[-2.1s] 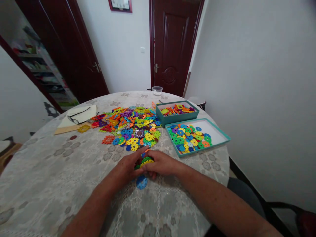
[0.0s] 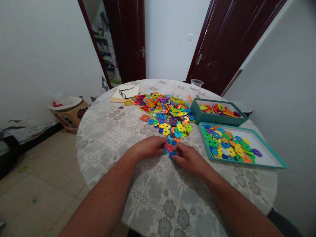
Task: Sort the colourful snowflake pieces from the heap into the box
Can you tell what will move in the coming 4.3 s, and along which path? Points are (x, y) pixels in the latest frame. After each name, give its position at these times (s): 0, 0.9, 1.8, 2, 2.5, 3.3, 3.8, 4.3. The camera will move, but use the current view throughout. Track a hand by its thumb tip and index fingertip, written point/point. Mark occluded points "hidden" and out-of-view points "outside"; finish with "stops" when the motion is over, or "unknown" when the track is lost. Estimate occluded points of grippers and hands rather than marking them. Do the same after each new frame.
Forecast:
small bunch of blue snowflake pieces: (173, 155) (173, 152) (175, 153) (175, 153) (174, 153) (174, 149) (195, 135) hidden
left hand: (161, 152)/(164, 150) (167, 152)/(169, 147) (166, 152)/(170, 146) (167, 151)/(170, 145) (166, 151)/(169, 147) (168, 151)/(167, 150) (176, 144)/(173, 141) (167, 138)/(168, 129)
right hand: (174, 156)/(174, 155) (176, 155)/(177, 156) (175, 157)/(176, 156) (175, 157)/(176, 156) (174, 157)/(176, 156) (175, 153)/(176, 153) (193, 137)/(194, 136) (208, 132)/(207, 125)

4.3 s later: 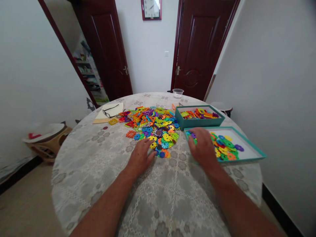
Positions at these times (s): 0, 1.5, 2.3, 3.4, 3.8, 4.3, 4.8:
small bunch of yellow snowflake pieces: hidden hidden hidden hidden hidden (165, 138) (160, 145)
left hand: (154, 152)/(154, 142) (157, 156)/(158, 149) (156, 156)/(158, 150) (157, 157)/(159, 150) (156, 154)/(158, 147) (158, 159)/(155, 142) (158, 158)/(157, 148)
right hand: (190, 138)/(188, 131) (171, 146)/(169, 140) (170, 142)/(170, 141) (177, 137)/(177, 140) (208, 128)/(206, 127) (165, 147)/(167, 136) (159, 160)/(161, 143)

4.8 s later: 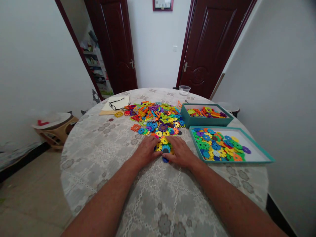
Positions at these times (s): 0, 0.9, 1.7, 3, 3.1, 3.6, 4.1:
small bunch of yellow snowflake pieces: (164, 140) (171, 143) (205, 128) hidden hidden hidden hidden
left hand: (162, 153)/(162, 143) (163, 155)/(164, 145) (165, 166)/(166, 147) (167, 159)/(166, 149) (166, 159)/(166, 149) (164, 151)/(164, 148) (158, 145)/(160, 145)
right hand: (164, 155)/(165, 138) (171, 147)/(168, 140) (203, 129)/(199, 122) (170, 158)/(167, 147) (170, 157)/(165, 148) (169, 151)/(167, 150) (181, 144)/(178, 145)

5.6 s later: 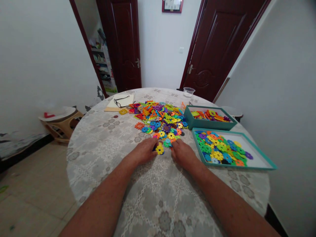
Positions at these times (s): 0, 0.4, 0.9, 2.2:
left hand: (155, 152)/(157, 149) (157, 151)/(159, 151) (160, 152)/(160, 151) (161, 149)/(171, 137)
right hand: (173, 149)/(172, 148) (174, 145)/(173, 148) (167, 154)/(162, 153) (166, 153)/(162, 147)

